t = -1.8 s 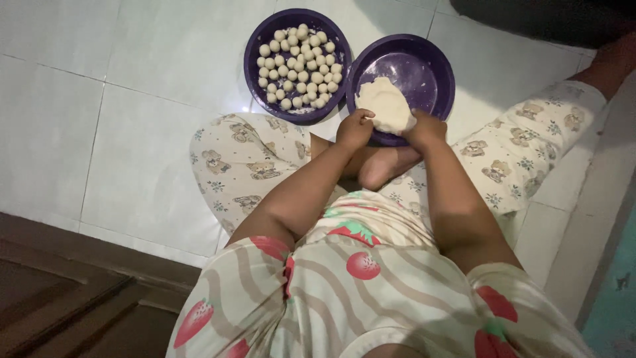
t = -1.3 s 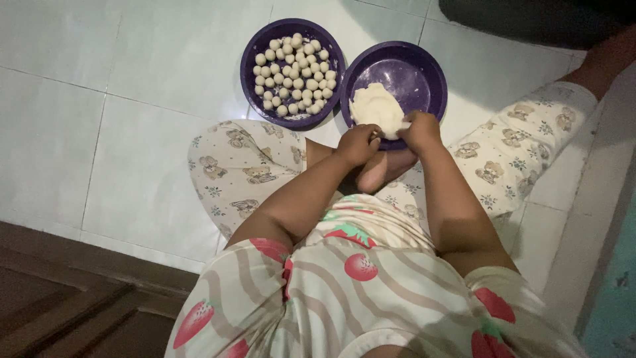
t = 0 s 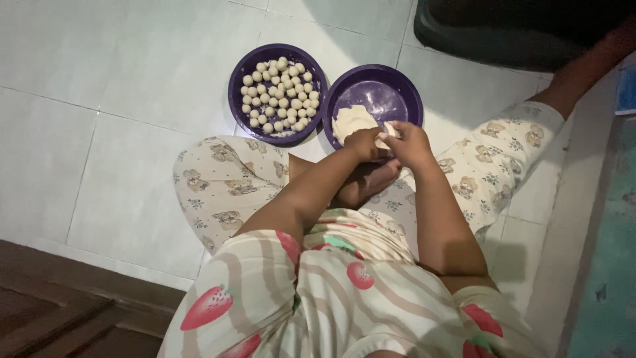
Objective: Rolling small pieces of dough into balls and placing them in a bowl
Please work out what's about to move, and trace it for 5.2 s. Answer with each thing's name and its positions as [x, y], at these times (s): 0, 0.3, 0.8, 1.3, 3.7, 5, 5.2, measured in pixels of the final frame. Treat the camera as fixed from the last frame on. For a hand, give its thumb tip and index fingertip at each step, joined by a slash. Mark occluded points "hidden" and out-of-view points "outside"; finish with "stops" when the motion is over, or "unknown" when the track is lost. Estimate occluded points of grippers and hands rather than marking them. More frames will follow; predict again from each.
small dough ball: [390, 130] [360, 144] [347, 154] hidden hidden hidden hidden
left hand: [381, 147]/[387, 130] [348, 117]/[364, 122] [336, 117]/[360, 117] [338, 121]/[349, 105] [342, 139]/[354, 112] [339, 133]/[349, 110] [345, 141]/[355, 122]
right hand: [381, 140]/[387, 129] [365, 145]/[364, 142] [366, 126]/[368, 117] [372, 123]/[373, 106] [371, 136]/[368, 111] [381, 141]/[374, 111] [391, 130]/[382, 100]

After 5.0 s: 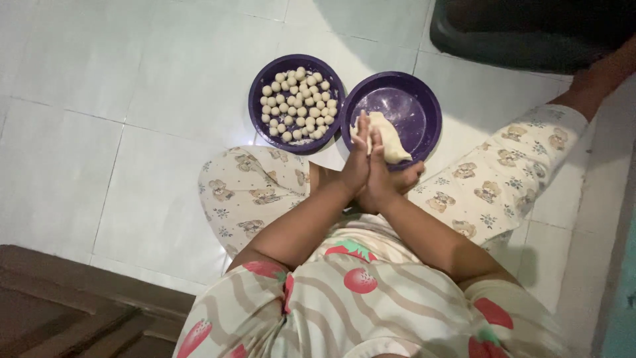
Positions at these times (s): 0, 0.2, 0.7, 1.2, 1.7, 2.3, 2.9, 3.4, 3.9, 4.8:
small dough ball: hidden hidden hidden hidden hidden hidden hidden [355, 137] [369, 138] hidden
left hand: [355, 135]/[365, 111] [361, 143]/[370, 123] [354, 144]/[371, 117] [342, 135]/[353, 109] [362, 139]/[365, 114] [359, 138]/[362, 114] [348, 135]/[366, 127] [323, 113]/[365, 114] [353, 120]/[370, 116] [358, 145]/[345, 137]
right hand: [400, 141]/[391, 111] [409, 130]/[399, 101] [396, 135]/[394, 106] [380, 138]/[372, 119] [388, 141]/[380, 116] [400, 143]/[395, 109] [392, 138]/[391, 110] [370, 141]/[381, 135] [364, 147]/[369, 132] [343, 129]/[340, 111]

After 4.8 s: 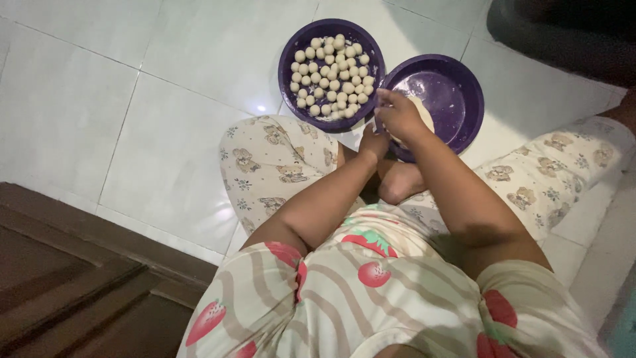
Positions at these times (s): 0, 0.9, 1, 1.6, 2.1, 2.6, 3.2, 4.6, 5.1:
large lump of dough: [417, 114] [423, 125] [425, 124] [421, 121] [422, 122] [442, 140] stops
small dough ball: hidden hidden hidden [428, 138] [452, 131] [393, 137] hidden hidden hidden
left hand: [388, 132]/[374, 122] [403, 150]/[407, 134] [412, 156]/[415, 135] [422, 142]/[426, 131] [429, 138]/[422, 119] [396, 115]/[403, 106] [402, 122]/[410, 100] [391, 117]/[405, 90] [391, 122]/[398, 100]
right hand: [376, 113]/[375, 93] [420, 148]/[432, 137] [419, 145]/[429, 136] [423, 139]/[430, 132] [452, 127]/[453, 120] [412, 128]/[410, 129] [421, 131]/[425, 108] [450, 152]/[447, 109] [451, 135]/[451, 95]

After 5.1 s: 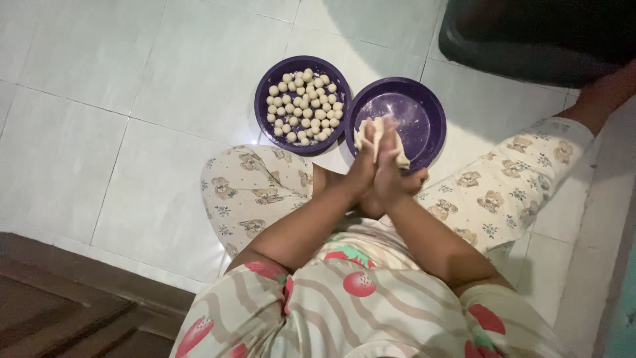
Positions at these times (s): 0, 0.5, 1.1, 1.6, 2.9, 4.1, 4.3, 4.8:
left hand: [359, 138]/[365, 118] [351, 137]/[361, 117] [360, 142]/[367, 120] [362, 144]/[368, 127] [362, 146]/[372, 125] [351, 117]/[375, 122] [355, 117]/[377, 121] [376, 137]/[380, 124]
right hand: [410, 143]/[408, 109] [406, 150]/[405, 115] [387, 151]/[387, 126] [396, 142]/[399, 118] [415, 148]/[401, 123] [380, 152]/[387, 133] [369, 157]/[377, 137] [372, 151]/[385, 132]

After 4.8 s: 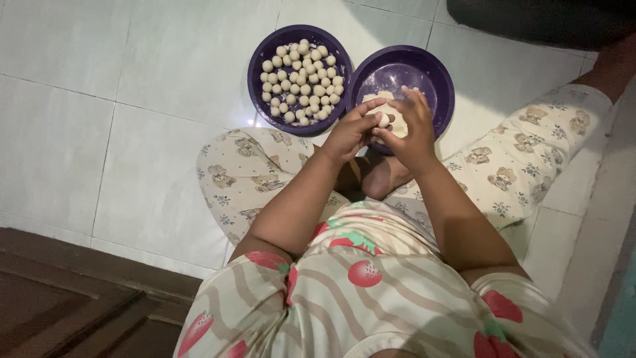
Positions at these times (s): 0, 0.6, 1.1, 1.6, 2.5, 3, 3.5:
small dough ball: [383, 119] [397, 113] hidden hidden hidden hidden hidden
small dough ball: hidden hidden hidden hidden hidden [404, 125] [407, 108]
left hand: [379, 114]/[383, 100] [379, 111]/[380, 102] [379, 129]/[373, 121] [387, 137]/[382, 124] [395, 145]/[396, 122] [388, 131]/[388, 120] [396, 140]/[397, 125]
right hand: [375, 130]/[389, 109] [385, 120]/[396, 104] [357, 123]/[358, 94] [422, 116]/[428, 117] [392, 131]/[399, 124] [395, 127]/[401, 118] [412, 111]/[414, 102]

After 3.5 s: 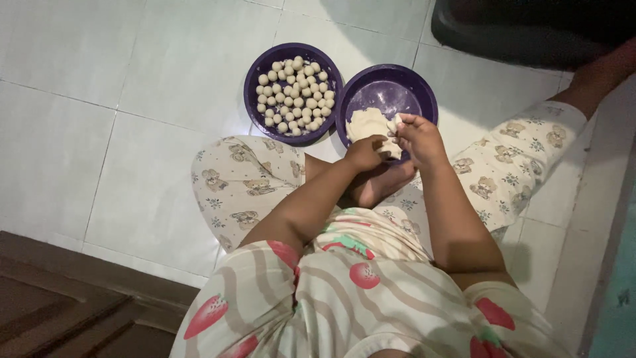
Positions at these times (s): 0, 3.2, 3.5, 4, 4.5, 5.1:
left hand: [385, 153]/[386, 138] [350, 127]/[352, 103] [364, 133]/[367, 107] [350, 130]/[359, 102] [356, 131]/[362, 100] [365, 140]/[373, 111]
right hand: [400, 125]/[402, 117] [405, 151]/[402, 110] [404, 138]/[401, 106] [394, 137]/[390, 111] [412, 132]/[407, 96] [412, 133]/[403, 96]

